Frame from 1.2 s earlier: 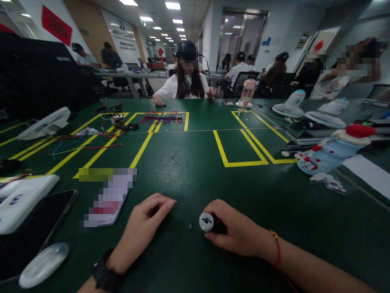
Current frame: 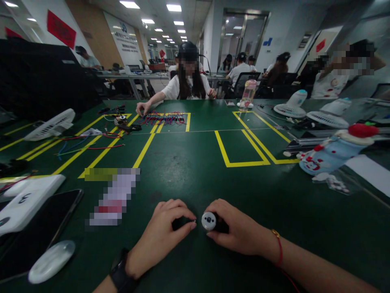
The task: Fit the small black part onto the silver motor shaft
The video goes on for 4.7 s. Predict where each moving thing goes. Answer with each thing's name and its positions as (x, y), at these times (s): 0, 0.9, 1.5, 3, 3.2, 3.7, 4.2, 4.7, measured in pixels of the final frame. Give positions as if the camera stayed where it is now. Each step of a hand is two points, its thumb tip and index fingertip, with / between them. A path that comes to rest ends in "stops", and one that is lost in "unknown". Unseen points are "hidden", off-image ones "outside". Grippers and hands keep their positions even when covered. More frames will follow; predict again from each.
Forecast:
small black ring part: (194, 222) (206, 219) (208, 220) (208, 220) (209, 220) (208, 220) (209, 218) (195, 225)
left hand: (194, 223)/(197, 221) (200, 223)/(210, 213) (180, 204)/(182, 209) (184, 210)/(188, 216) (185, 211)/(188, 216) (193, 213)/(200, 206) (205, 218)/(212, 220) (193, 225)/(198, 226)

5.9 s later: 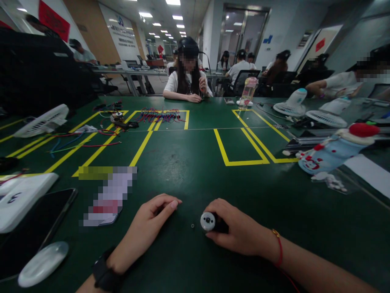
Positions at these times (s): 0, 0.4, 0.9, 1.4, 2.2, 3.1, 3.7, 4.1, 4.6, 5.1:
small black ring part: (193, 225) (193, 225) (194, 225) (208, 220) (207, 220) (208, 219) (207, 220) (207, 217) (207, 216) (200, 215)
left hand: (178, 202)/(181, 204) (186, 221)/(183, 224) (193, 225)/(197, 224) (204, 222)/(212, 221) (185, 207)/(190, 201) (180, 202)/(184, 205) (179, 197)/(182, 192) (184, 202)/(185, 198) (201, 217)/(211, 214) (196, 214)/(202, 217)

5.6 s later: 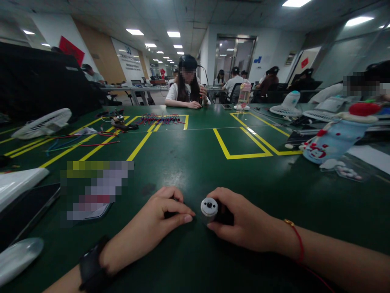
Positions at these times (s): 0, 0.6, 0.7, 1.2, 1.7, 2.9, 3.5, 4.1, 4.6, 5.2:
silver cylindrical motor: (209, 210) (209, 210) (209, 210) (210, 209) (210, 210) (210, 210) (209, 210) (207, 210) (203, 208) (194, 210)
small black ring part: (194, 217) (192, 217) (189, 219) (189, 218) (190, 216) (209, 201) (210, 203) (207, 205) (203, 204) (194, 204)
left hand: (192, 216)/(197, 219) (191, 215)/(194, 219) (189, 211)/(194, 216) (179, 214)/(186, 215) (186, 221)/(189, 215) (203, 201)/(210, 206) (204, 211)/(216, 203) (196, 212)/(200, 198) (204, 221)/(207, 205) (196, 223)/(198, 209)
right hand: (214, 228)/(207, 210) (215, 228)/(206, 208) (215, 228)/(206, 209) (217, 227)/(207, 209) (217, 227)/(207, 209) (215, 227)/(209, 212) (217, 227)/(210, 211) (212, 229)/(205, 208) (213, 207)/(207, 193) (199, 206)/(194, 204)

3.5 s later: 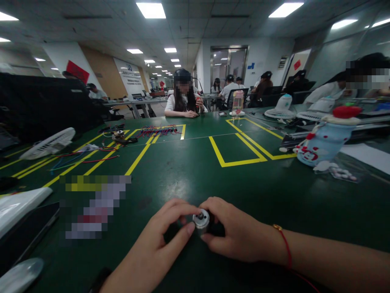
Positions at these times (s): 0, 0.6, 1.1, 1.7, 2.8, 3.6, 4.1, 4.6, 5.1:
silver cylindrical motor: (201, 221) (199, 221) (194, 220) (186, 223) (184, 223) (182, 225) (187, 225) (193, 226) (193, 225)
small black ring part: (200, 215) (199, 216) (194, 216) (184, 217) (203, 228) (203, 228) (199, 209) (196, 215) (193, 220)
left hand: (194, 223)/(205, 214) (187, 224)/(192, 210) (195, 233)/(198, 217) (188, 236)/(190, 221) (184, 238)/(190, 222) (181, 240)/(186, 225) (188, 239)/(189, 226) (198, 241)/(199, 228) (194, 240)/(196, 227)
right hand: (209, 239)/(202, 223) (205, 241)/(197, 220) (203, 219)/(196, 205) (188, 219)/(184, 216) (208, 234)/(204, 224) (215, 230)/(208, 220) (202, 215)/(198, 210) (197, 225)/(190, 221) (211, 236)/(194, 213)

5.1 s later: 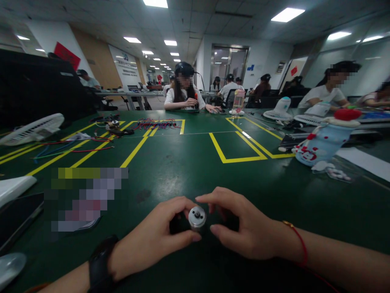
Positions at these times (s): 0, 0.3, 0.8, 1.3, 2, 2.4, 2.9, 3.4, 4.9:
silver cylindrical motor: (197, 219) (186, 219) (184, 220) (196, 219) (198, 219) (188, 220) (187, 220) (183, 222) (201, 223)
small black ring part: (197, 214) (186, 214) (183, 215) (196, 214) (205, 203) (209, 224) (211, 226) (211, 226) (201, 216)
left hand: (198, 234)/(201, 220) (185, 234)/(187, 223) (183, 233)/(185, 224) (199, 235)/(199, 225) (197, 236)/(200, 224) (186, 234)/(191, 225) (185, 234)/(191, 223) (179, 236)/(185, 226) (205, 238)/(200, 230)
right hand: (217, 230)/(200, 206) (220, 212)/(216, 206) (216, 212)/(214, 209) (206, 216)/(201, 209) (210, 208)/(206, 205) (214, 225)/(208, 226) (220, 211)/(212, 208) (230, 210)/(220, 212) (210, 221)/(201, 217)

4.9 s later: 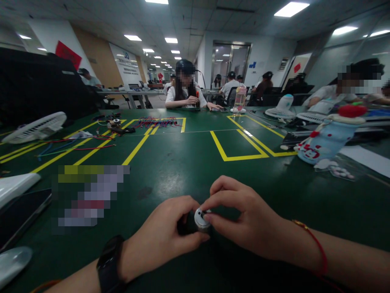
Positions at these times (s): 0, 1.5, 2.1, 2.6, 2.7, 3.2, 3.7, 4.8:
silver cylindrical motor: (202, 220) (188, 215) (198, 215) (190, 215) (188, 216) (189, 216) (182, 217) (195, 215)
small black ring part: (202, 213) (188, 209) (198, 206) (211, 212) (210, 217) (211, 222) stops
left hand: (206, 235)/(201, 227) (189, 228)/(190, 221) (202, 227)/(200, 220) (192, 228)/(191, 221) (190, 229)/(189, 221) (190, 230)/(190, 221) (180, 231)/(185, 222) (197, 229)/(192, 220)
right hand: (211, 217)/(202, 214) (213, 216)/(212, 216) (202, 212)/(198, 207) (214, 216)/(209, 212) (214, 221)/(208, 218) (216, 220)/(210, 211) (224, 191)/(223, 201) (216, 229)/(210, 220)

